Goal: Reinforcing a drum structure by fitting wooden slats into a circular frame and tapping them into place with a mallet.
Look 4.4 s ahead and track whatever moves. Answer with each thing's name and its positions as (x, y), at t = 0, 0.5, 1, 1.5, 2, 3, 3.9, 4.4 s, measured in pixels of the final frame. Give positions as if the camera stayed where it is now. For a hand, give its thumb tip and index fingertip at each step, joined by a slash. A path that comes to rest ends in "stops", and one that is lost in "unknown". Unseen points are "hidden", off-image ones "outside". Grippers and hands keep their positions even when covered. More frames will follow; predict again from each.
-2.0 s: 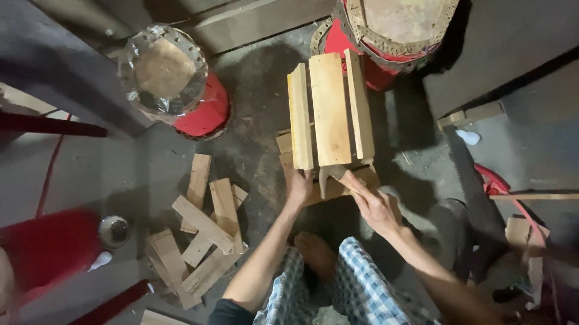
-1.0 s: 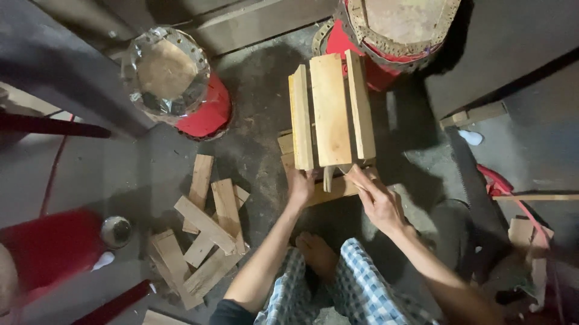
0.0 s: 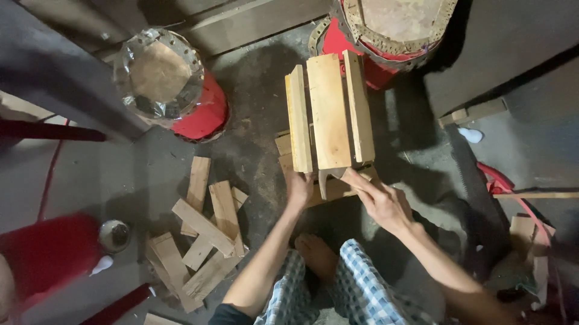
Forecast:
claw hammer with wooden handle: (351, 179) (353, 175) (351, 178) (351, 176) (382, 242) hidden (393, 243) (393, 243)
left hand: (309, 171)/(309, 169) (312, 169)/(309, 164) (311, 168)/(310, 165) (309, 166)/(308, 161) (313, 166)/(308, 160) (309, 160)/(310, 157) (287, 122)/(280, 115) (311, 106)/(294, 100)
right hand: (353, 190)/(342, 174) (353, 187)/(344, 168) (350, 188)/(341, 174) (355, 188)/(345, 169) (392, 262)/(387, 241) (348, 169)/(346, 160) (353, 96)/(369, 93) (355, 82)/(362, 89)

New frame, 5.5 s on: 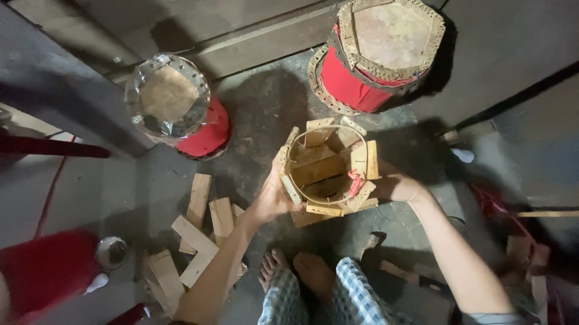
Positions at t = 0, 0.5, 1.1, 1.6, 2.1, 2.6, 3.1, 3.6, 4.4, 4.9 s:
wooden slat drum frame: (329, 167) (334, 171) (335, 167) (333, 167) (331, 166) (335, 166) (335, 166) (330, 173) (330, 171) (335, 180)
left hand: (310, 209)/(287, 145) (313, 214)/(292, 145) (314, 211)/(291, 147) (311, 209)/(288, 147) (310, 213)/(286, 147) (308, 218)/(273, 148) (289, 178)/(272, 152) (295, 152)/(285, 135) (292, 150)/(295, 137) (293, 150)/(296, 137)
right hand: (364, 202)/(351, 172) (373, 202)/(362, 188) (381, 144)/(375, 135) (364, 150)/(369, 130) (382, 140)/(348, 112) (411, 139)/(371, 112) (397, 155)/(397, 139) (356, 130)/(362, 113) (355, 133)/(344, 127) (376, 123)/(351, 116)

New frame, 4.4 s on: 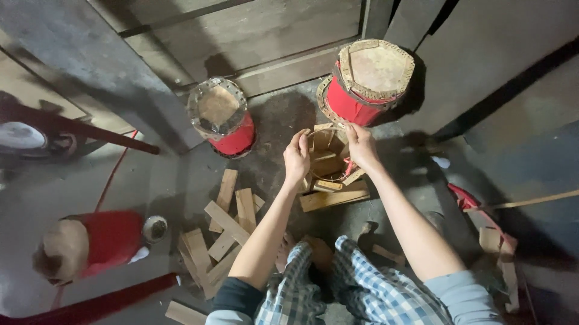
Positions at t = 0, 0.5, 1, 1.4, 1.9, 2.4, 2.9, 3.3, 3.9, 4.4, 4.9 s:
wooden slat drum frame: (330, 157) (333, 160) (331, 169) (338, 180) (339, 184) (334, 178) (329, 173) (329, 169) stops
left hand: (303, 137)/(306, 130) (304, 136)/(306, 129) (301, 144)/(288, 131) (323, 157)/(307, 139) (305, 159)/(289, 144) (309, 161)/(289, 150) (304, 157)/(283, 150) (305, 157)/(295, 152) (314, 164)/(292, 151) (313, 161)/(299, 151) (317, 164)/(298, 152)
right hand: (347, 127)/(341, 125) (360, 117)/(345, 116) (369, 119)/(360, 119) (351, 153)/(359, 134) (352, 160)/(367, 140) (357, 161)/(370, 142) (376, 155)/(385, 151) (358, 153)/(360, 148) (353, 158)/(370, 161) (345, 170)/(369, 156) (344, 163)/(370, 157)

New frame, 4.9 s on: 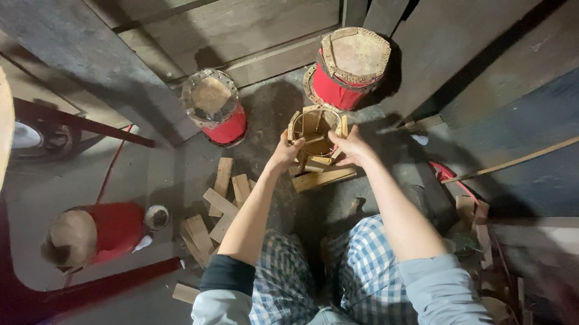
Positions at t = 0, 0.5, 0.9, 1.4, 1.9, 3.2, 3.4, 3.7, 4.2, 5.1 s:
left hand: (305, 137)/(288, 129) (304, 134)/(288, 127) (300, 128)/(287, 127) (301, 126)/(292, 113) (302, 131)/(298, 115) (314, 159)/(321, 143) (319, 172)/(325, 153) stops
right hand: (330, 133)/(355, 128) (329, 137)/(352, 131) (330, 134)/(352, 130) (331, 137)/(356, 128) (329, 135)/(353, 127) (328, 137)/(348, 127) (327, 137)/(348, 127) (327, 136)/(349, 127) (327, 138)/(348, 128) (332, 128)/(349, 106)

